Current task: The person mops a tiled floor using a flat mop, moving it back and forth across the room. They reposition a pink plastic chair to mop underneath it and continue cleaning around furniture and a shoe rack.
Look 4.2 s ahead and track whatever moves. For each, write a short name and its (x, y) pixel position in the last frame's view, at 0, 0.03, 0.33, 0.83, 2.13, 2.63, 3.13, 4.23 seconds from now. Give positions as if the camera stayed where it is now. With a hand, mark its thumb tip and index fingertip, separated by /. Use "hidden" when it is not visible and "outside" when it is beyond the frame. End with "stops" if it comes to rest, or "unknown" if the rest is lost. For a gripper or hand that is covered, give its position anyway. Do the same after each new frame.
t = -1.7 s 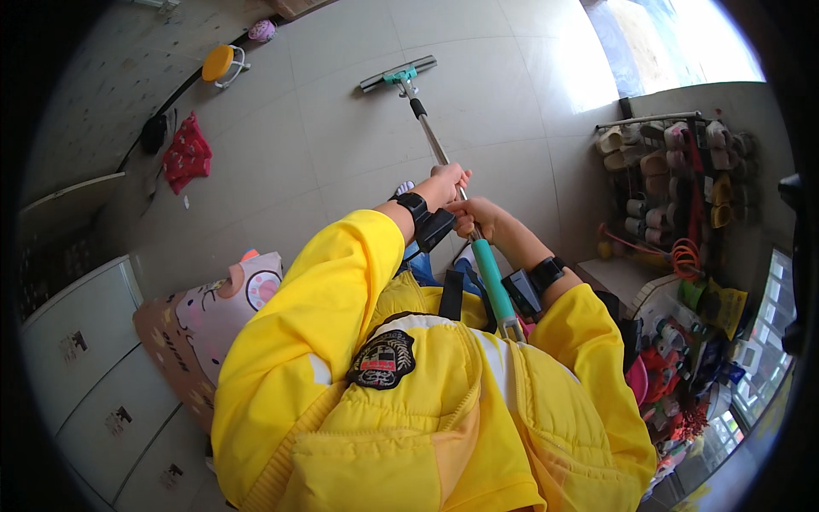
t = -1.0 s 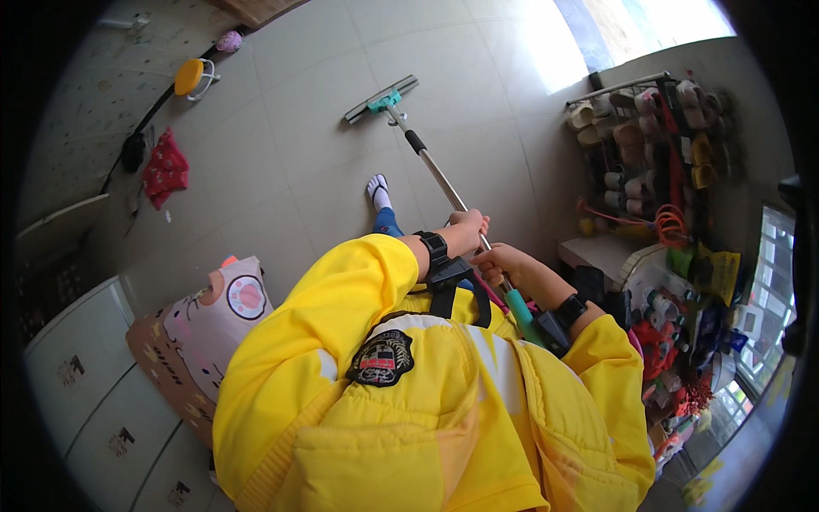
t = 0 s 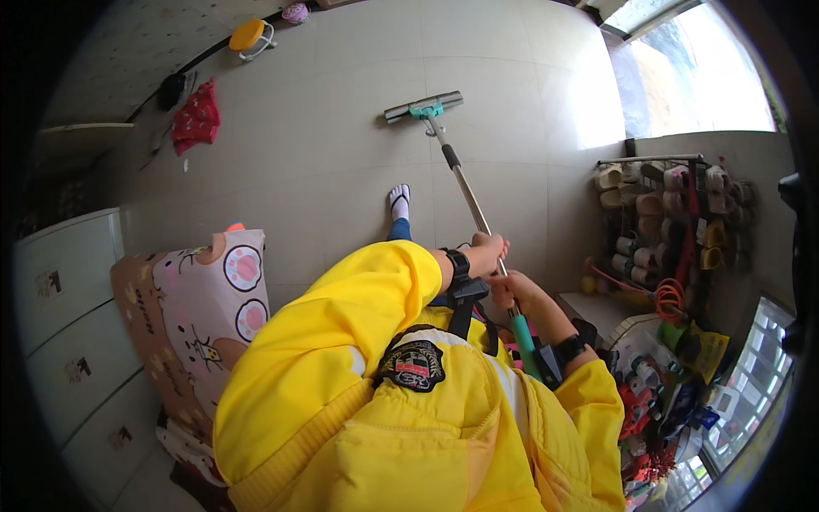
flat mop with teal and silver handle: (466, 189) (468, 193) (470, 188) (428, 120) (423, 119) (449, 166) (423, 128) (454, 166)
left hand: (495, 238)/(500, 242) (499, 246)/(505, 250) (502, 242)/(507, 244) (452, 161)/(454, 159) (444, 159)/(445, 155) (479, 196)/(481, 200) (449, 159)/(457, 163) (481, 199)/(489, 199)
right hand: (487, 276)/(504, 280) (492, 285)/(510, 289) (494, 280)/(510, 283) (435, 180)/(446, 184) (422, 176)/(435, 178) (456, 222)/(471, 225) (421, 175)/(428, 177) (467, 219)/(480, 222)

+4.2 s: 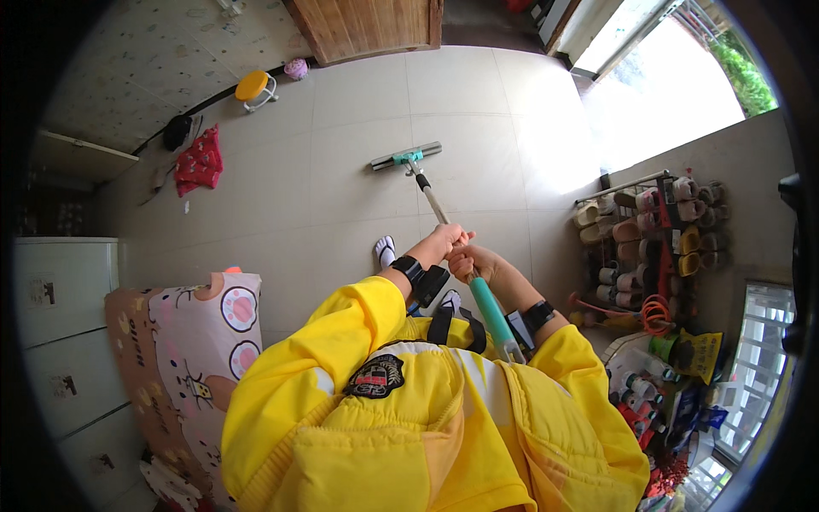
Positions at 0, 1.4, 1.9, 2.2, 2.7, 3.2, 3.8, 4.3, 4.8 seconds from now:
flat mop with teal and silver handle: (436, 207) (433, 192) (413, 161) (443, 203) (436, 185) (418, 163) (449, 215) (412, 167) (447, 216)
left hand: (462, 238)/(469, 236) (449, 228)/(450, 223) (430, 196)/(433, 192) (465, 243)/(467, 238) (452, 221)/(454, 217) (436, 200)/(440, 195) (468, 258)/(472, 254) (428, 204)/(431, 199) (473, 255)/(476, 251)
right hand: (449, 252)/(460, 254) (438, 243)/(450, 243) (409, 209)/(416, 211) (454, 258)/(467, 260) (440, 233)/(455, 232) (413, 212)/(424, 213) (457, 275)/(470, 277) (405, 213)/(414, 215) (464, 272)/(477, 276)

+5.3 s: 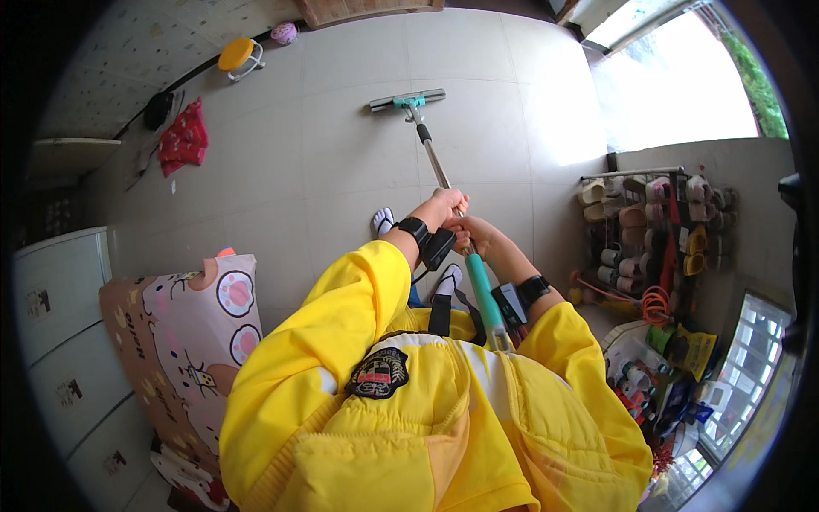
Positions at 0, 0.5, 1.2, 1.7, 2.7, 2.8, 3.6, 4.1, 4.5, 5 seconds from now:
flat mop with teal and silver handle: (435, 164) (433, 166) (454, 182) (426, 152) (445, 177) (435, 162) (462, 202) (429, 147) (427, 154) (460, 208)
left hand: (462, 201)/(468, 198) (462, 205)/(466, 202) (482, 219)/(486, 216) (455, 192)/(459, 189) (472, 220)/(476, 217) (463, 205)/(468, 203) (486, 239)/(490, 236) (449, 188)/(453, 183) (446, 194)/(452, 190) (481, 244)/(485, 241)
right hand: (446, 221)/(454, 224) (448, 225)/(460, 229) (479, 245)/(492, 249) (438, 210)/(446, 212) (465, 247)/(477, 250) (452, 228)/(464, 231) (483, 271)/(495, 275) (435, 206)/(445, 208) (431, 214)/(438, 216) (474, 273)/(486, 278)

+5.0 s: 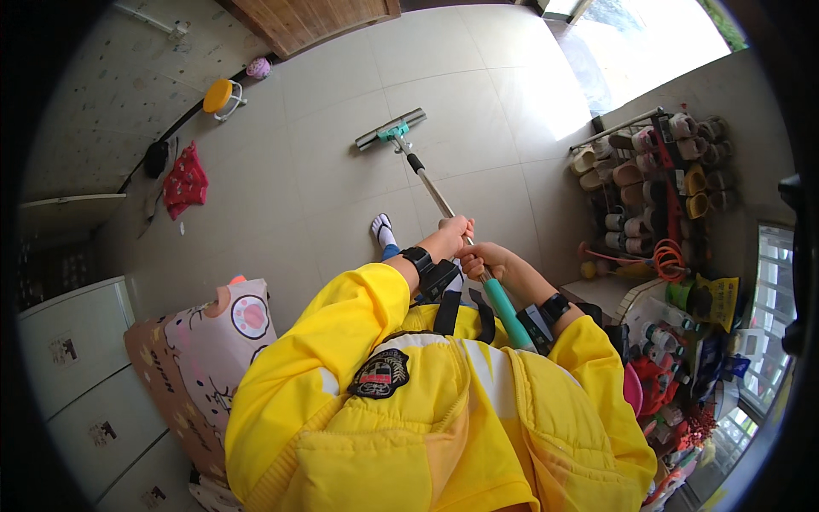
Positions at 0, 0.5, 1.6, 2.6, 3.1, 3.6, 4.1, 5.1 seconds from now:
flat mop with teal and silver handle: (434, 192) (404, 153) (423, 181) (436, 196) (393, 147) (412, 172) (430, 191) (426, 192)
left hand: (465, 225)/(469, 221) (438, 187)/(440, 182) (457, 216)/(462, 215) (473, 233)/(477, 232) (424, 179)/(428, 174) (447, 205)/(452, 203) (466, 225)/(472, 225) (464, 225)/(469, 224)
right hand: (457, 252)/(470, 254) (421, 205)/(434, 205) (446, 244)/(459, 244) (467, 264)/(477, 265) (408, 200)/(414, 201) (436, 230)/(450, 230) (460, 257)/(473, 257) (457, 255)/(469, 257)

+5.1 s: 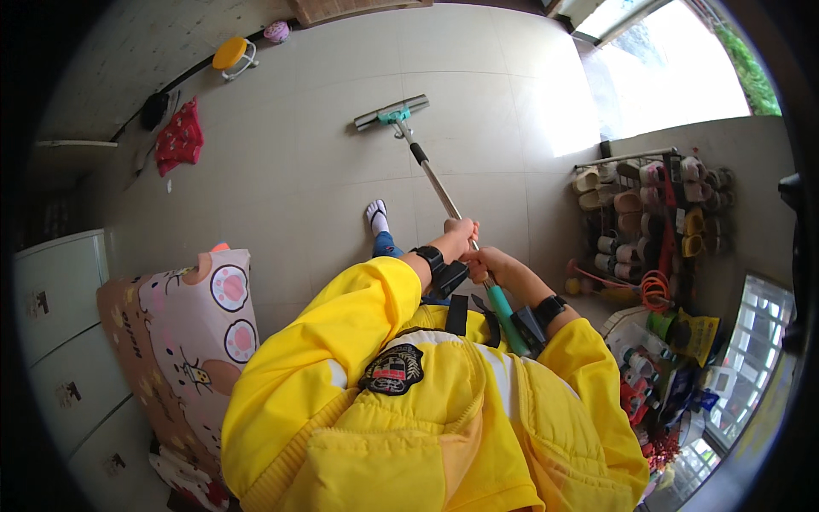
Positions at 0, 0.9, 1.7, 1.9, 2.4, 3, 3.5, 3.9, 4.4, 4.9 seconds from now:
flat mop with teal and silver handle: (439, 187) (407, 146) (443, 198) (435, 185) (406, 146) (442, 202) (406, 153) (404, 159) (438, 206) (405, 161)
left hand: (469, 226)/(475, 226) (437, 185)/(442, 183) (475, 244)/(479, 243) (465, 231)/(468, 230) (435, 185)/(439, 183) (475, 238)/(480, 239) (436, 188)/(441, 186) (432, 189)/(436, 187) (466, 237)/(471, 237) (430, 201)/(432, 196)
right hand: (462, 256)/(474, 260) (423, 209)/(436, 211) (468, 275)/(478, 277) (456, 260)/(467, 262) (421, 207)/(432, 209) (469, 272)/(481, 275) (424, 213)/(437, 214) (419, 218)/(430, 219) (459, 271)/(473, 274) (419, 221)/(432, 223)

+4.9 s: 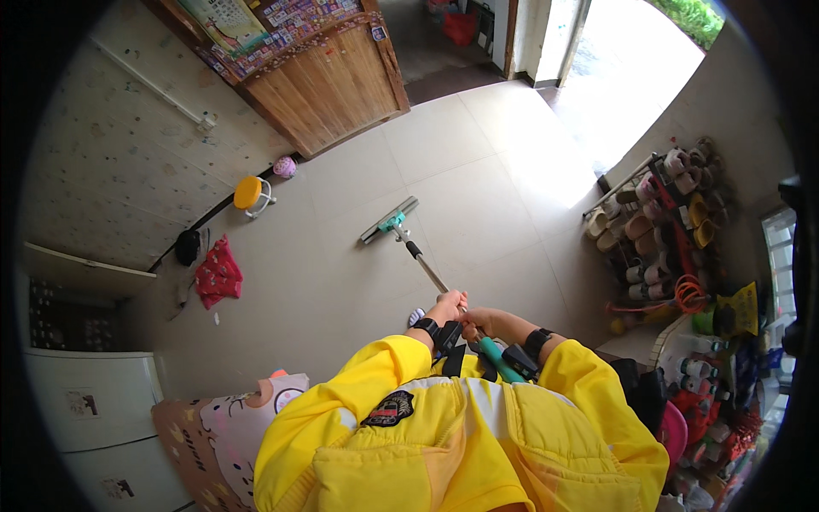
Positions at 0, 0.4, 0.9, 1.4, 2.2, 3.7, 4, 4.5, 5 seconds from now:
flat mop with teal and silver handle: (430, 273) (428, 270) (466, 301) (430, 265) (469, 293) (463, 288) (445, 267) (423, 255) (459, 283)
left hand: (462, 301)/(462, 295) (457, 296)/(457, 291) (492, 319)/(493, 315) (458, 289)/(459, 285) (498, 314)/(500, 310) (495, 304)/(498, 299) (475, 284)/(478, 279) (453, 269)/(457, 266) (492, 289)/(495, 286)
right hand: (455, 323)/(466, 322) (450, 318)/(461, 318) (495, 348)/(504, 348) (452, 311)/(462, 312) (499, 340)/(509, 340) (496, 333)/(508, 332) (475, 308)/(487, 307) (449, 289)/(458, 291) (495, 319)/(509, 318)

